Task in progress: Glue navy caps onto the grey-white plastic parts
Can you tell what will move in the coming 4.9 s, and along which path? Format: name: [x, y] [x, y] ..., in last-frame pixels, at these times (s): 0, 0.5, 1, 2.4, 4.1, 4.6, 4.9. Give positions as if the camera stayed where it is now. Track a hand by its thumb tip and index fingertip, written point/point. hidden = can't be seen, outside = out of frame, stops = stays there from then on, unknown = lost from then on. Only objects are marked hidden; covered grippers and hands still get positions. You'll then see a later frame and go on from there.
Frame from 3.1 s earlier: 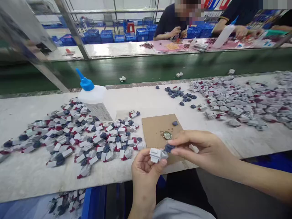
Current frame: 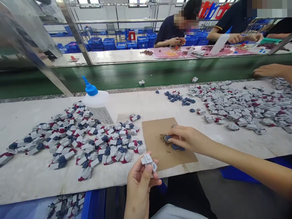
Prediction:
grey-white plastic part: [149, 162] [151, 148] [159, 147] [159, 160] hidden hidden hidden
navy cap: [167, 139] [168, 154] [169, 146] [168, 153] hidden hidden hidden
grey-white plastic part: [141, 83] [141, 83] [141, 83] [141, 83] [137, 118] [165, 137] [153, 139]
left hand: [153, 161]/[149, 153] [156, 149]/[154, 145] [162, 148]/[156, 144] [165, 162]/[162, 162] unknown
right hand: [171, 139]/[168, 138] [169, 156]/[167, 155] [174, 148]/[166, 142] [173, 156]/[168, 153] [146, 118]/[135, 117] [192, 107]/[189, 108] [192, 112]/[186, 114]

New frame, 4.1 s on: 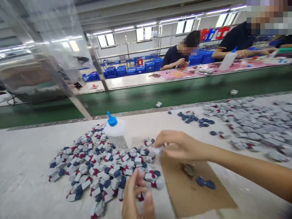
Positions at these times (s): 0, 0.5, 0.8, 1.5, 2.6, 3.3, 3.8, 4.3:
grey-white plastic part: [156, 150] [203, 178] [185, 179] [186, 202] [184, 210] hidden hidden hidden
grey-white plastic part: [159, 104] [159, 104] [159, 104] [159, 104] [159, 104] [118, 112] [163, 134] [187, 170]
right hand: [165, 148]/[153, 147] [214, 130]/[211, 131] [215, 136]/[208, 138] unknown

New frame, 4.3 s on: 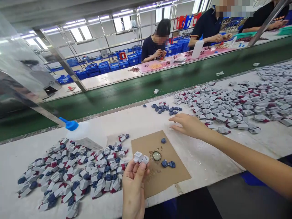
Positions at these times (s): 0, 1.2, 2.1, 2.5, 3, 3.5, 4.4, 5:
grey-white plastic part: [141, 158] [134, 172] [139, 176] [139, 179] [130, 187] [128, 188] hidden hidden
navy cap: hidden [159, 143] [149, 160] [143, 174] [135, 183] [134, 180] hidden hidden
grey-white plastic part: [156, 91] [156, 91] [156, 91] [156, 91] [156, 91] [156, 91] [156, 91] [124, 126]
left hand: [146, 161]/[140, 156] [139, 173]/[136, 172] [141, 178]/[138, 177] [143, 181]/[139, 182] [133, 188]/[132, 183] [132, 190]/[130, 186] [98, 174]/[94, 164] unknown
right hand: [172, 125]/[170, 121] [157, 141]/[156, 141] [147, 158]/[148, 159] [145, 173]/[144, 174] [139, 183]/[140, 187] [135, 183]/[135, 183] [109, 114]/[111, 111] [115, 131]/[106, 119]

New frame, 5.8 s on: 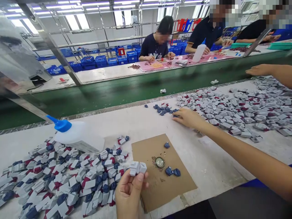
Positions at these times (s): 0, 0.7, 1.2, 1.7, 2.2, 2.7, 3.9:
grey-white plastic part: [138, 168] [129, 190] [136, 195] [140, 201] [131, 195] hidden hidden
navy cap: hidden [160, 161] [157, 174] [149, 197] [142, 191] hidden hidden
grey-white plastic part: [163, 91] [163, 91] [163, 91] [163, 91] [163, 91] [163, 91] [124, 109]
left hand: [146, 171]/[140, 167] [139, 189]/[136, 184] [143, 196]/[143, 188] [149, 205]/[149, 196] [138, 199]/[138, 196] [135, 180]/[135, 161] [110, 147]/[114, 140]
right hand: [174, 116]/[173, 114] [168, 163]/[158, 163] [162, 177]/[155, 173] [158, 204]/[149, 208] [146, 200]/[144, 207] [132, 164]/[132, 164] [123, 113]/[120, 107]

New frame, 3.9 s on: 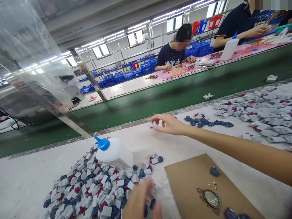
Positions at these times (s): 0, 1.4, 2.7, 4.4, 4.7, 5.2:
grey-white plastic part: [153, 124] outside outside hidden hidden hidden
navy cap: hidden [210, 193] outside hidden hidden hidden
grey-white plastic part: [208, 96] [208, 96] [208, 96] [156, 124] [195, 192] outside
left hand: [150, 175]/[150, 163] outside outside [167, 214]/[166, 206] [194, 190]/[187, 176] outside/[182, 207]
right hand: [154, 129]/[150, 123] [215, 195]/[205, 193] outside [158, 127]/[154, 118] [209, 203]/[193, 193] [200, 129]/[198, 127]

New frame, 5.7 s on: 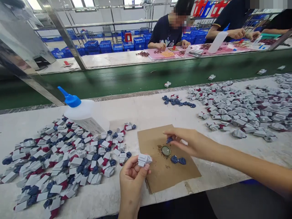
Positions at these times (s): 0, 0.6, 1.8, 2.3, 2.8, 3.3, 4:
grey-white plastic part: [145, 160] [149, 166] [146, 165] [130, 165] hidden hidden hidden
navy cap: [169, 139] [164, 149] [153, 164] [144, 164] hidden hidden hidden
grey-white plastic part: [167, 84] [167, 84] [167, 84] [167, 84] [131, 88] [161, 148] [148, 163]
left hand: [150, 161]/[145, 157] [154, 168]/[148, 162] [153, 170]/[149, 165] [141, 166]/[136, 153] [126, 153]/[127, 142] [159, 148]/[158, 144] [147, 165]/[141, 161]
right hand: [173, 139]/[164, 137] [167, 149]/[168, 154] [152, 164]/[157, 164] [136, 139]/[139, 143] [129, 91]/[129, 87] [166, 152]/[149, 144] [180, 106]/[178, 105]

